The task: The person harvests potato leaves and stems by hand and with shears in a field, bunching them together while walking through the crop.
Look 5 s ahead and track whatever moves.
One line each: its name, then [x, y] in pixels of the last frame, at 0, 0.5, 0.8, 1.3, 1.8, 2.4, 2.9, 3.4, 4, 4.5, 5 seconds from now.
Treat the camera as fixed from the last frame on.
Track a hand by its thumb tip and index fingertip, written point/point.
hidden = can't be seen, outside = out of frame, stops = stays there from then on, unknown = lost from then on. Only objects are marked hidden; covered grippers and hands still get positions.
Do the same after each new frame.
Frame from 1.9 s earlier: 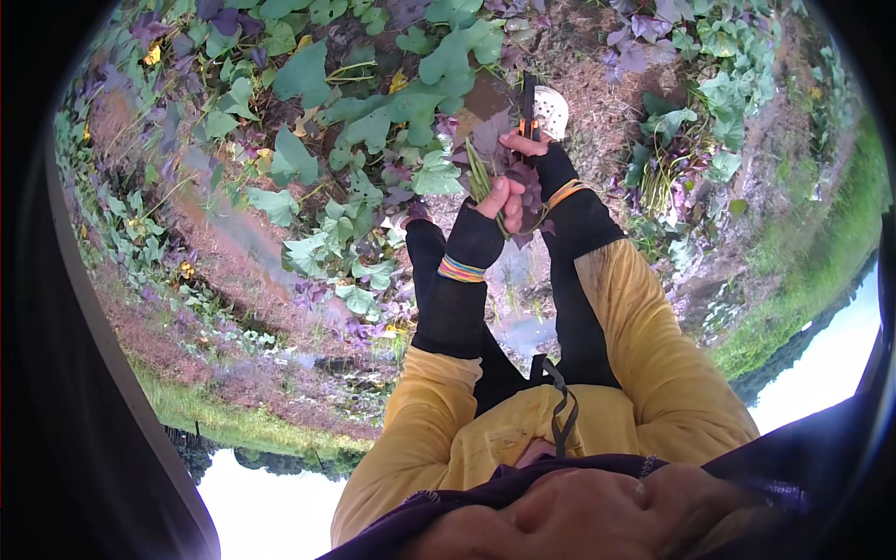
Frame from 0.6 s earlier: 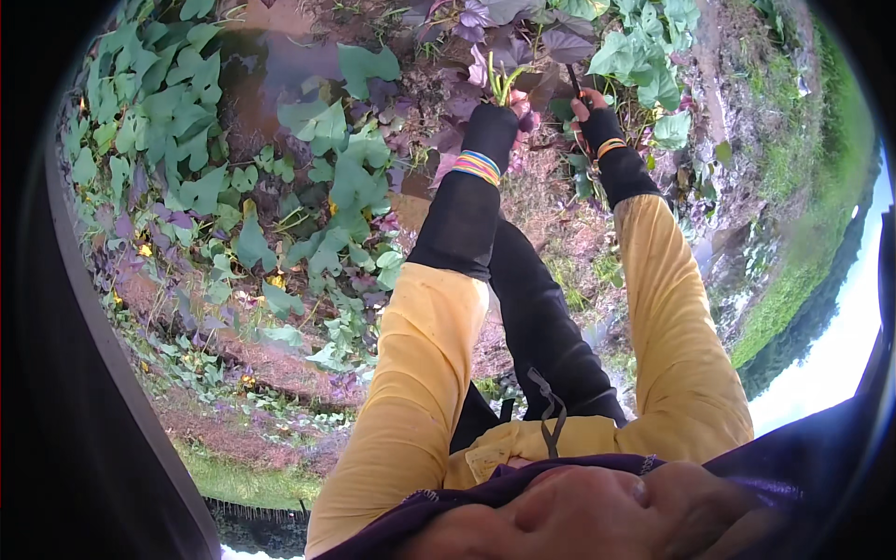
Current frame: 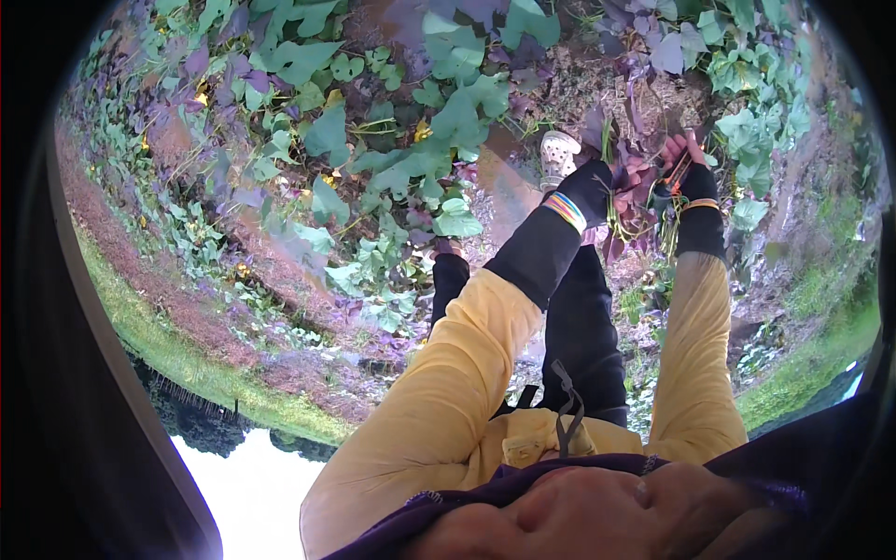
bunch of purple potato leaves and stems: [623, 175] [572, 216] [497, 177] [355, 171] [287, 174] [299, 159] [289, 192] [288, 219] [300, 233] [303, 158] [280, 133]
orange-handled shears: [679, 168] [645, 147] [615, 108] [400, 75] [208, 112] [210, 161] [229, 197] [259, 252] [335, 89] [245, 144] [259, 102]
left hand: [631, 166]/[644, 164] [581, 231]/[600, 224] [481, 135]/[511, 126] [341, 137]/[363, 139] [279, 166]/[281, 166] [297, 160]/[295, 148] [290, 197]/[285, 180] [287, 231]/[291, 211] [298, 235]/[295, 221] [292, 159]/[298, 127] [263, 133]/[280, 109]
right hand: [691, 132]/[677, 133] [625, 147]/[621, 132] [594, 120]/[593, 100] [380, 103]/[391, 102] [210, 126]/[215, 114] [216, 176]/[221, 167] [231, 211]/[229, 206] [256, 263]/[267, 258] [340, 93]/[341, 87] [245, 165]/[263, 150] [264, 106]/[260, 111]

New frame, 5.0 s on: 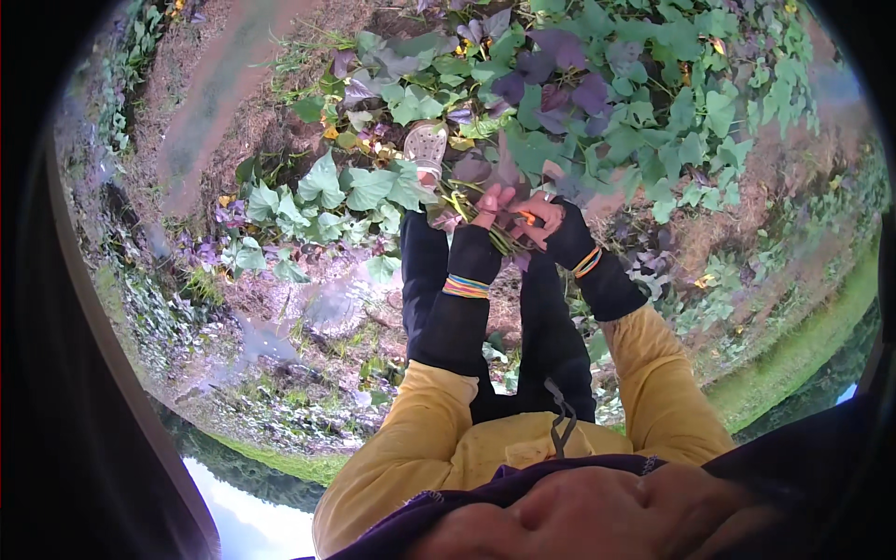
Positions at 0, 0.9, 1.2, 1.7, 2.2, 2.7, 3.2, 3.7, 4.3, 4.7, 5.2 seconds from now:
bunch of purple potato leaves and stems: [483, 213] [439, 194] [501, 165] [502, 178] [499, 211] [465, 188] [430, 176] [422, 180] [454, 190] [444, 200] [463, 219]
orange-handled shears: [526, 216] [475, 152] [504, 195] [605, 107] [549, 158] [513, 205] [451, 140] [445, 12] [520, 107] [549, 114] [528, 201]
left hand: [486, 199]/[497, 188] [442, 162]/[457, 160] [504, 152]/[517, 156] [524, 171]/[524, 172] [522, 212]/[523, 209] [456, 180]/[474, 171] [416, 162]/[426, 182] [420, 156]/[434, 155] [458, 184]/[469, 177] [463, 193]/[474, 189] [462, 197]/[478, 198]
right hand: [522, 223]/[514, 208] [482, 153]/[489, 147] [499, 202]/[504, 191] [619, 100]/[617, 92] [530, 169]/[532, 167] [501, 212]/[494, 198] [442, 140]/[444, 138] [423, 33]/[435, 24] [514, 115]/[516, 101] [536, 126]/[539, 119] [518, 205]/[511, 187]

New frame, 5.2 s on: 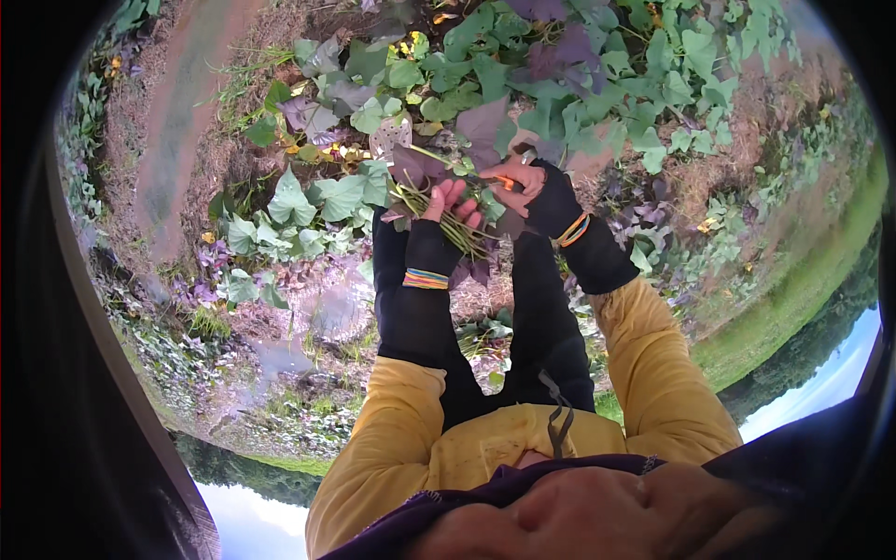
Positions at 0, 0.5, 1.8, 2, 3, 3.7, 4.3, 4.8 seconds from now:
bunch of purple potato leaves and stems: [441, 213] [513, 226] [522, 124] [507, 139] [557, 192] [633, 231] [602, 225] [607, 232]
orange-handled shears: [507, 182] [551, 175] [567, 118] [569, 110] [571, 241] [599, 246] [626, 283] [573, 280]
left hand: [435, 191]/[453, 187] [515, 217]/[517, 200] [536, 109]/[539, 113] [520, 130]/[528, 128] [568, 198]/[569, 197] [643, 219]/[641, 228] [597, 251]/[586, 250] [603, 254]/[595, 254]
right hand: [497, 189]/[485, 171] [525, 185]/[521, 179] [547, 70]/[555, 62] [552, 109]/[555, 111] [566, 237]/[566, 224] [596, 239]/[595, 242] [630, 279]/[625, 269] [573, 279]/[568, 279]

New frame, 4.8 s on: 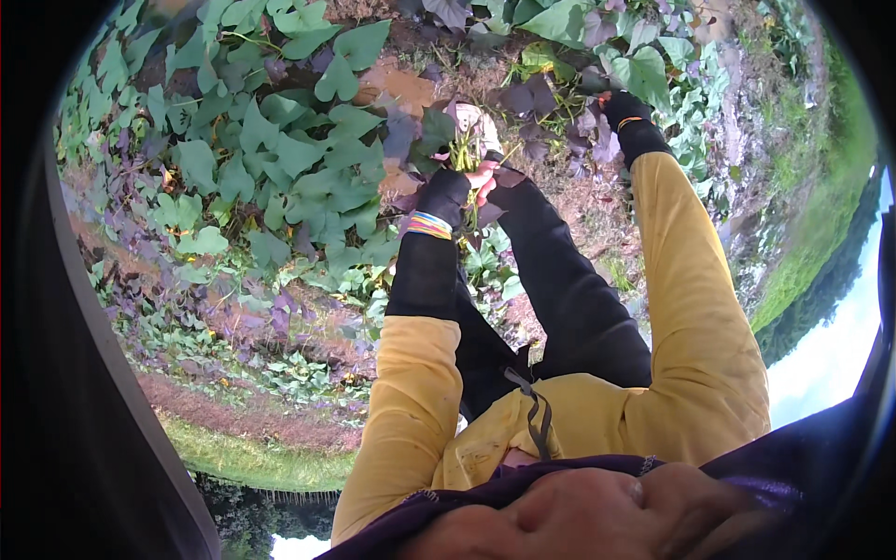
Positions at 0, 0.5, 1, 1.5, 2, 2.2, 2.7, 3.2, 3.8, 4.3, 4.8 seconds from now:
bunch of purple potato leaves and stems: [459, 161] [477, 218] [410, 243] [423, 211] [375, 245] [389, 209] [433, 150] [425, 176] [449, 217] [411, 229] [430, 209]
orange-handled shears: [602, 98] [526, 159] [512, 145] [498, 165] [417, 137] [448, 101] [474, 183] [520, 59] [498, 131] [468, 155] [476, 144]
left hand: [488, 171]/[495, 170] [485, 228]/[499, 221] [396, 224]/[407, 216] [436, 200]/[438, 187] [355, 228]/[365, 212] [375, 186]/[388, 186] [471, 151]/[466, 131] [433, 173]/[444, 145] [449, 216]/[459, 190] [392, 213]/[400, 200] [426, 195]/[435, 191]
right hand: [596, 102]/[601, 101] [512, 157]/[506, 160] [494, 156]/[484, 132] [471, 185]/[480, 170] [440, 130]/[416, 104] [451, 109]/[448, 95] [460, 200]/[455, 194] [519, 65]/[518, 46] [477, 132]/[474, 130] [475, 158]/[446, 147] [452, 161]/[451, 160]

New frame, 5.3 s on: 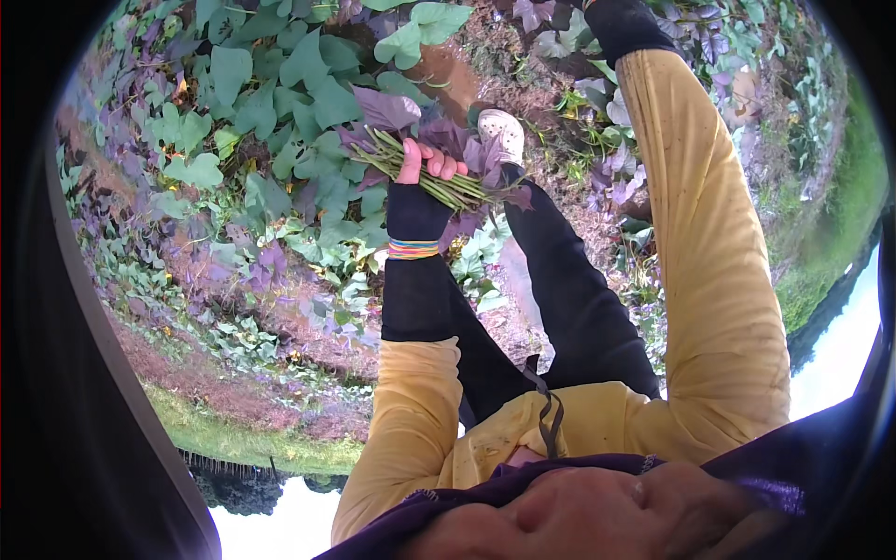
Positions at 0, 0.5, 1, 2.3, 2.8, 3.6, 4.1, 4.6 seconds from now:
bunch of purple potato leaves and stems: [427, 171] [509, 145] [493, 146] [323, 340] [309, 325] [315, 283] [332, 269] [335, 240]
orange-handled shears: [543, 166] [553, 177] [653, 117] [354, 255] [208, 265] [247, 259] [232, 226] [262, 235]
left hand: [413, 140]/[433, 152] [541, 156]/[545, 154] [542, 155]/[549, 161] [319, 341]/[325, 338] [307, 327]/[303, 320] [311, 286]/[308, 270] [335, 271]/[332, 257] [319, 236]/[320, 208]
right hand: outside [545, 181]/[550, 176] [663, 126]/[665, 120] [362, 271]/[363, 267] [205, 269]/[207, 268] [256, 265]/[243, 254] [236, 227]/[233, 225] [273, 255]/[279, 232]

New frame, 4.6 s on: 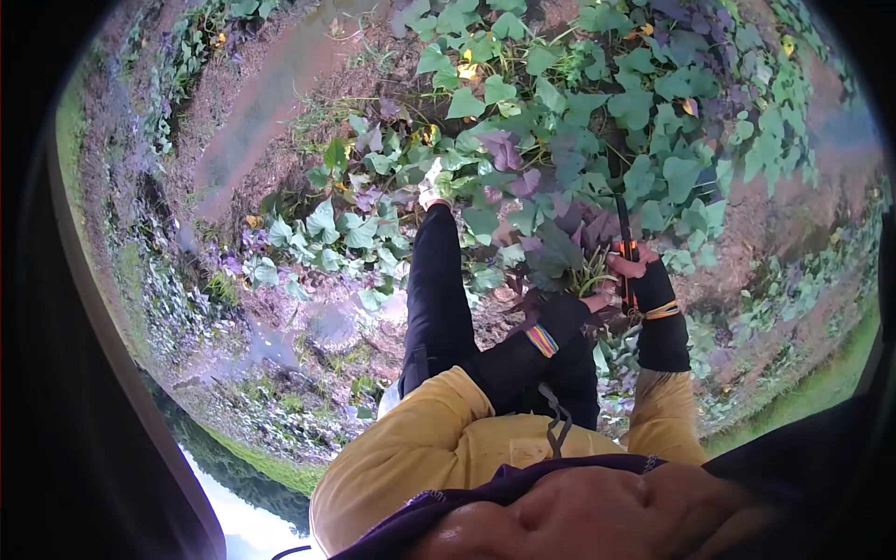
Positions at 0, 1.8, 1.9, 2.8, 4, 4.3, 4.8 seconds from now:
bunch of purple potato leaves and stems: [581, 273] [399, 40] [394, 42] [422, 94] [477, 61] [480, 55] [457, 2]
orange-handled shears: [629, 249] outside outside [443, 56] outside [504, 36] [475, 3]
left hand: [617, 299]/[620, 288] [400, 27]/[412, 33] [398, 28]/[410, 34] [432, 73]/[436, 78] [474, 42]/[488, 47] [475, 38]/[490, 37] outside
right hand: [614, 254]/[611, 243] outside outside [442, 64]/[436, 63] outside [497, 41]/[499, 33] [473, 4]/[471, 14]

